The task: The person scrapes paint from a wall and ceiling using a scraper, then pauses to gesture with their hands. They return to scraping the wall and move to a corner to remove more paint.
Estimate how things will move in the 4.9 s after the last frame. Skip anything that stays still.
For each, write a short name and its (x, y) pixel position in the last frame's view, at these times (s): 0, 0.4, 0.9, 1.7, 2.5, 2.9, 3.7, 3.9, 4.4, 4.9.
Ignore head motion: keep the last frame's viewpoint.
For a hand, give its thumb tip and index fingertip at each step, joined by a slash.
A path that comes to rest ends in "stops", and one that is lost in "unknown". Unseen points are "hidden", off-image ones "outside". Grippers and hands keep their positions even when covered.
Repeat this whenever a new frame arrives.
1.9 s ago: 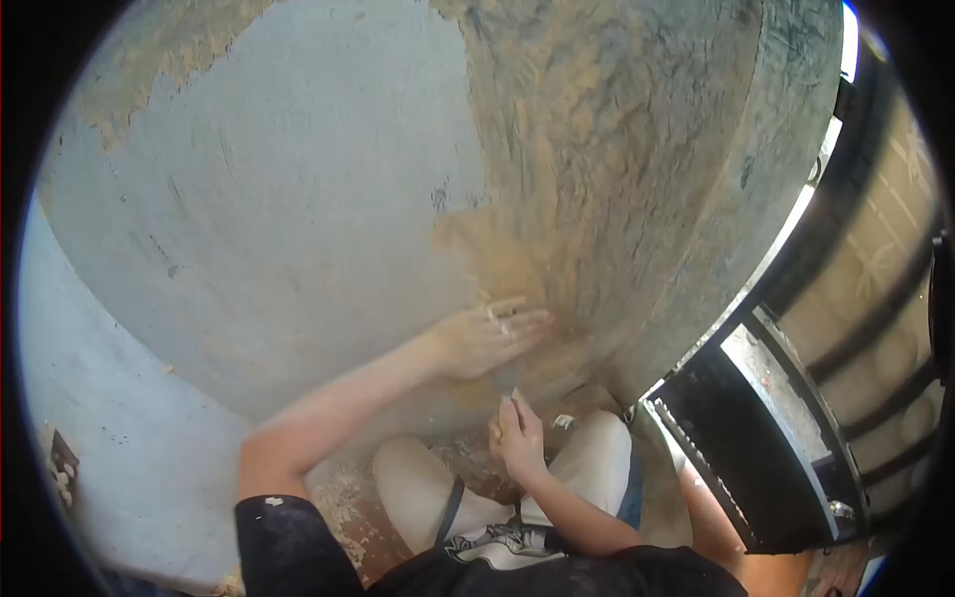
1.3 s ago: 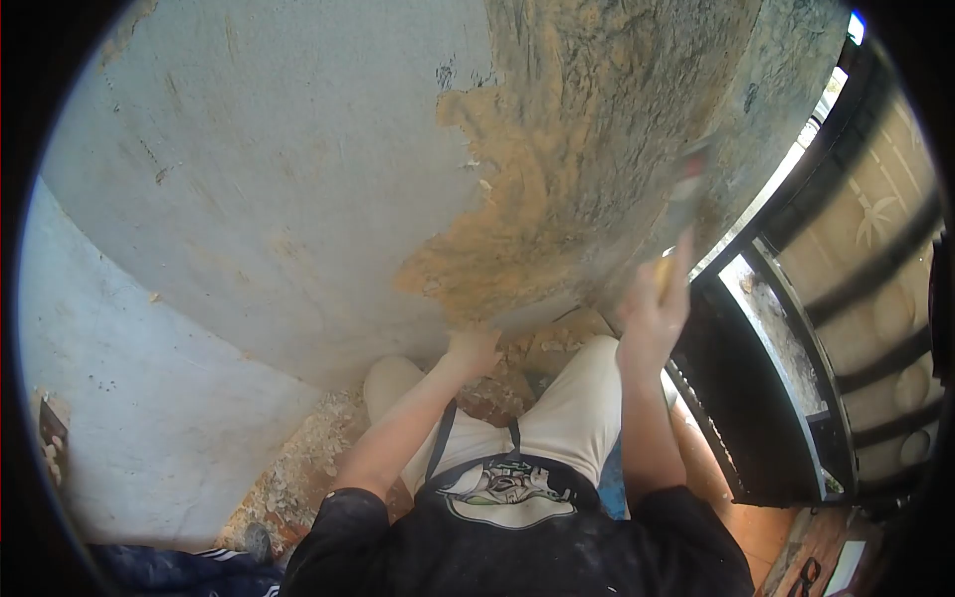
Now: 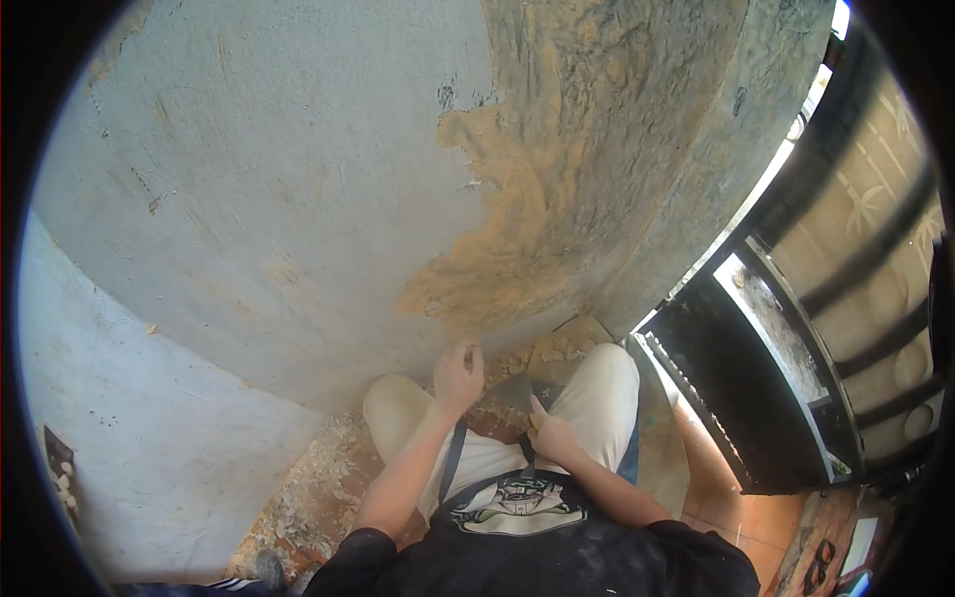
metal paint scraper with yellow handle: (524, 407) (529, 358) (514, 315) (512, 307) (511, 294) (508, 296) (502, 286) (502, 291) (512, 294) (535, 282)
left hand: (478, 349)/(475, 346) (544, 370)/(547, 356) (534, 298)/(520, 287) (522, 288)/(517, 283) (527, 273)/(522, 266) (531, 280)/(517, 270) (546, 263)/(519, 256) (543, 272)/(518, 264) (541, 270)/(529, 265) (565, 255)/(549, 251)
right hand: (531, 426)/(531, 395) (540, 386)/(531, 380) (524, 325)/(513, 318) (516, 314)/(506, 322) (522, 301)/(512, 316) (520, 303)/(511, 317) (509, 295)/(503, 313) (514, 298)/(506, 317) (523, 299)/(517, 313) (546, 291)/(534, 301)

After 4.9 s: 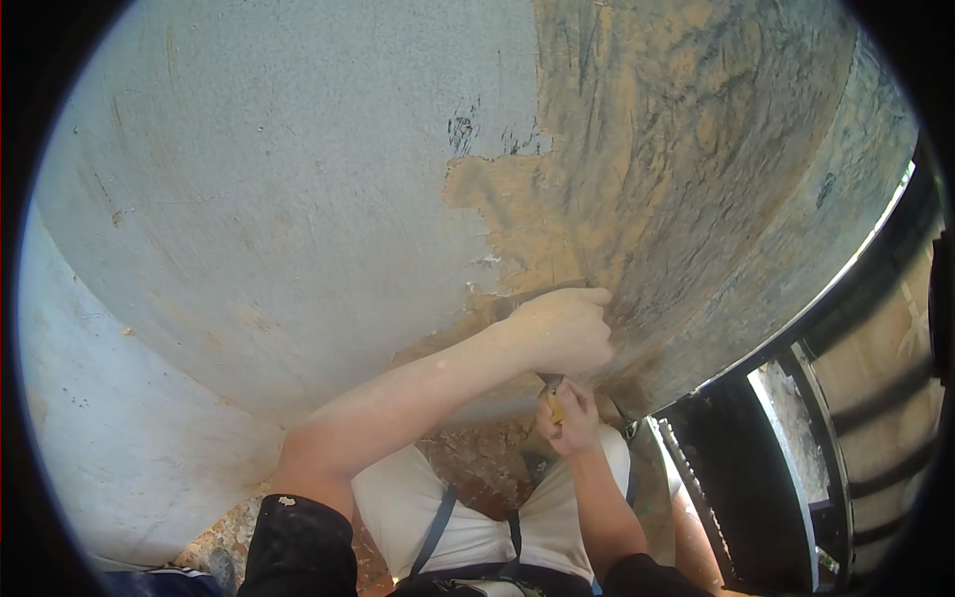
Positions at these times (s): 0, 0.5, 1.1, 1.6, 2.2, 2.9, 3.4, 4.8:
metal paint scraper with yellow handle: (551, 378) (574, 376) (555, 376) (536, 381) (529, 375) (515, 354) (500, 357) (520, 319)
left hand: (592, 353)/(574, 345) (608, 345)/(590, 337) (585, 355)/(568, 347) (566, 357)/(563, 351) (578, 355)/(559, 345) (588, 332)/(563, 319) (559, 337)/(543, 325) (610, 306)/(580, 290)
right hand: (561, 387)/(546, 395) (586, 382)/(578, 401) (555, 391)/(543, 404) (545, 399)/(533, 405) (536, 383)/(520, 382) (525, 371)/(514, 388) (505, 373)/(492, 390) (529, 351)/(510, 360)

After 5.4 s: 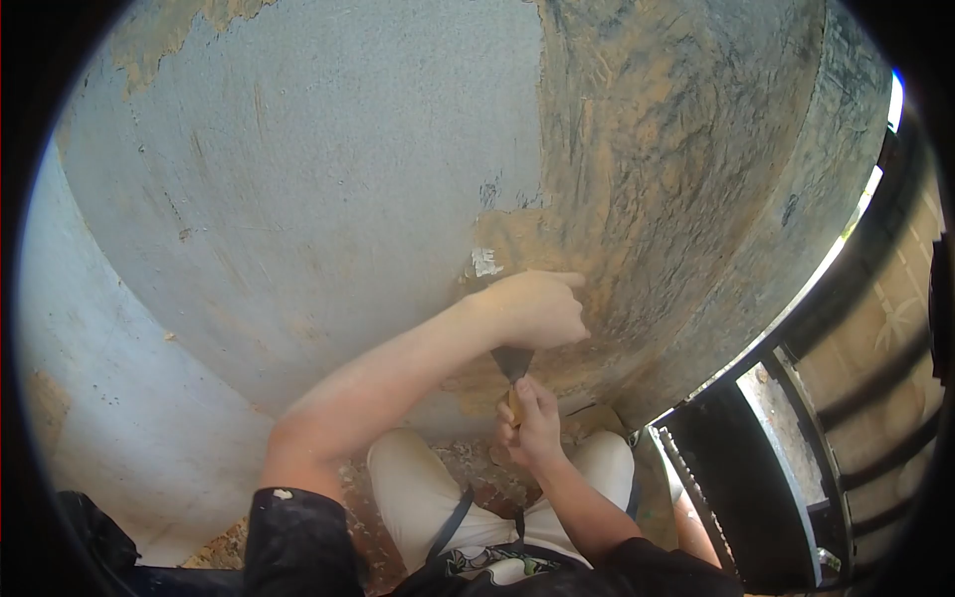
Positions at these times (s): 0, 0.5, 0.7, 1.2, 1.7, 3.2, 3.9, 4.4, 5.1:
metal paint scraper with yellow handle: (513, 360) (499, 369) (505, 349) (498, 366) (506, 346) (538, 470) (674, 314) (499, 446) (501, 392)
left hand: (581, 348)/(545, 331) (566, 353)/(541, 340) (569, 339)/(548, 327) (566, 333)/(566, 329) (587, 325)/(544, 308) (525, 462)/(539, 452) (489, 445)/(488, 422) (470, 429)/(488, 431) (483, 369)/(504, 377)
right hand: (520, 379)/(506, 390) (506, 391)/(491, 402) (511, 375)/(498, 391) (502, 383)/(490, 403) (516, 370)/(498, 379) (540, 474)/(536, 477) (634, 320)/(683, 294) (503, 479)/(522, 454) (504, 415)/(491, 437)

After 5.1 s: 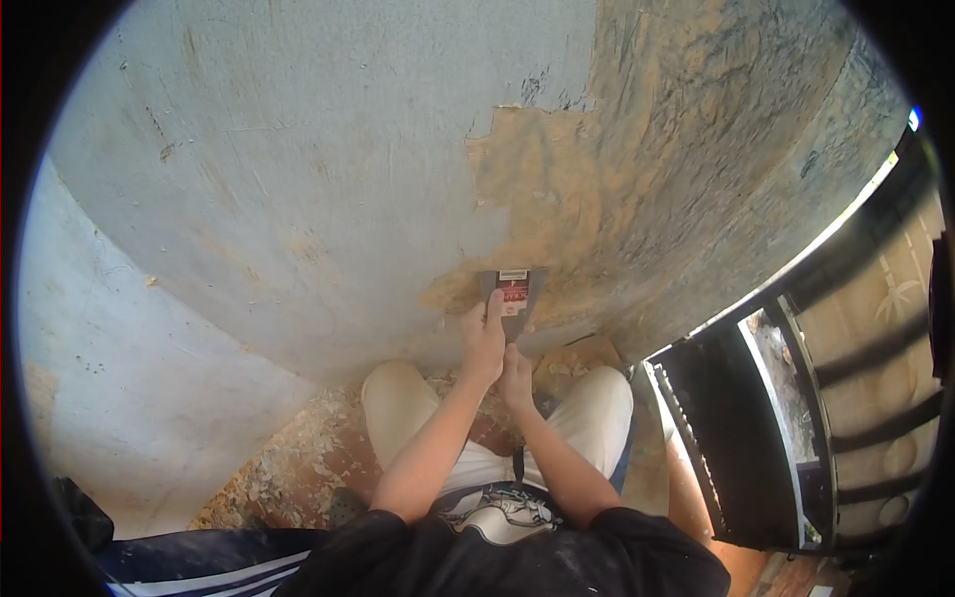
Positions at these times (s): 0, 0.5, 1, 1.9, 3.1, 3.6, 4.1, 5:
metal paint scraper with yellow handle: (512, 315) (515, 301) (518, 289) (518, 281) (521, 268) (522, 271) (503, 362) (503, 399)
left hand: (495, 289)/(515, 298) (498, 270)/(514, 273) (502, 266)/(515, 273) (502, 256)/(521, 267) (504, 235)/(525, 247) (500, 234)/(517, 250) (490, 339)/(502, 349) (498, 391)/(503, 397)
right hand: (515, 339)/(499, 363) (511, 322)/(498, 346) (520, 323)/(496, 343) (520, 323)/(502, 339) (518, 317)/(496, 334) (520, 308)/(499, 317) (508, 388)/(499, 410) (511, 404)/(509, 405)

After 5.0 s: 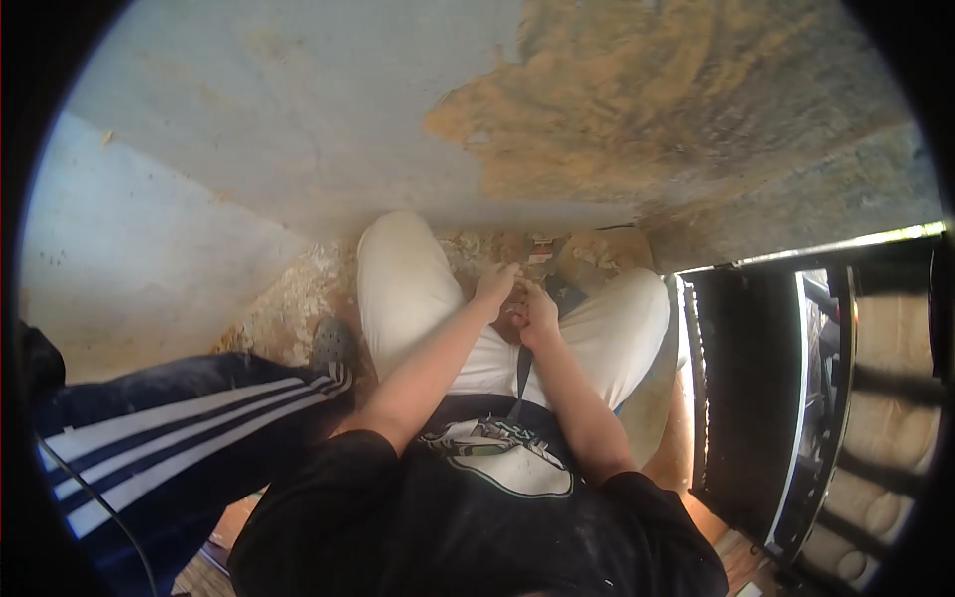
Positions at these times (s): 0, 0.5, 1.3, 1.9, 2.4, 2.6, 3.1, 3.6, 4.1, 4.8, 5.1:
metal paint scraper with yellow handle: (518, 275) (527, 267) (537, 167) (549, 139) (550, 133) (542, 128) (541, 135) (548, 110) (553, 133) (737, 131) (536, 209)
left hand: (513, 264)/(518, 273) (519, 267)/(522, 273) (505, 107)/(547, 129) (524, 74)/(553, 104) (522, 67)/(555, 94) (516, 57)/(544, 86) (517, 60)/(542, 95) (522, 23)/(559, 59) (530, 53)/(563, 85) (510, 254)/(530, 260) (491, 247)/(508, 247)
right hand: (526, 282)/(523, 284) (526, 279)/(518, 280) (539, 213)/(517, 210) (553, 170)/(528, 201) (553, 162)/(533, 201) (545, 159)/(523, 199) (542, 166)/(518, 205) (544, 145)/(518, 188) (547, 170)/(524, 199) (682, 164)/(731, 137) (545, 257)/(554, 219)

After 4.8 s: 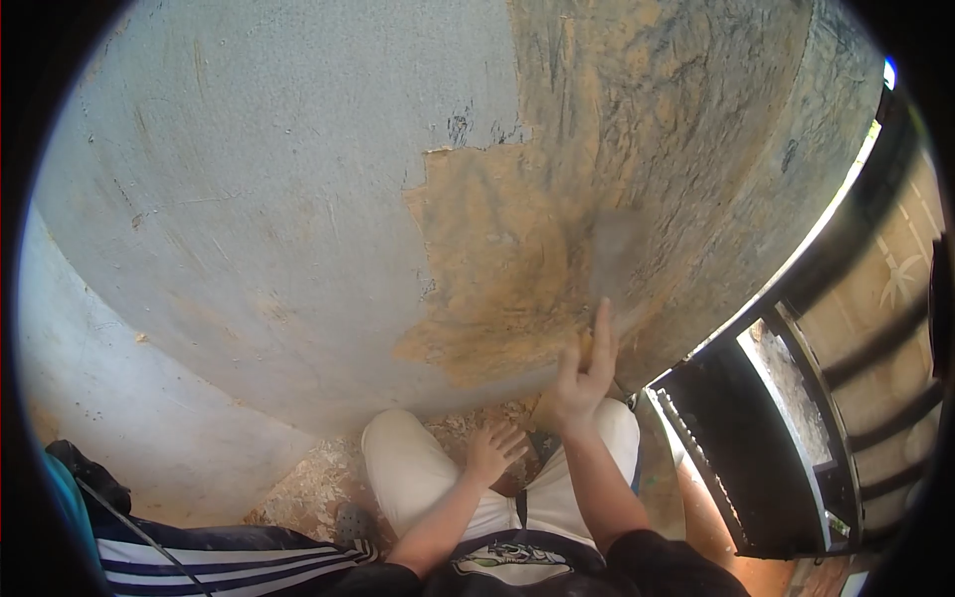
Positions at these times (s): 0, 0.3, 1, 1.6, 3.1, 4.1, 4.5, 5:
metal paint scraper with yellow handle: (606, 291) (491, 394) (542, 421) (565, 275) (596, 256) (592, 251) (593, 258) (577, 257)
left hand: (486, 428)/(505, 428) (470, 426)/(485, 422) (441, 431)/(430, 407) (625, 319)/(619, 289) (644, 225)/(609, 219) (651, 202)/(612, 197) (645, 217)/(618, 212) (637, 224)/(600, 217)
right hand: (572, 337)/(601, 300) (509, 427)/(506, 398) (546, 436)/(548, 424) (568, 330)/(554, 314) (622, 277)/(597, 261) (611, 273)/(585, 245) (611, 288)/(591, 254) (594, 291)/(577, 256)

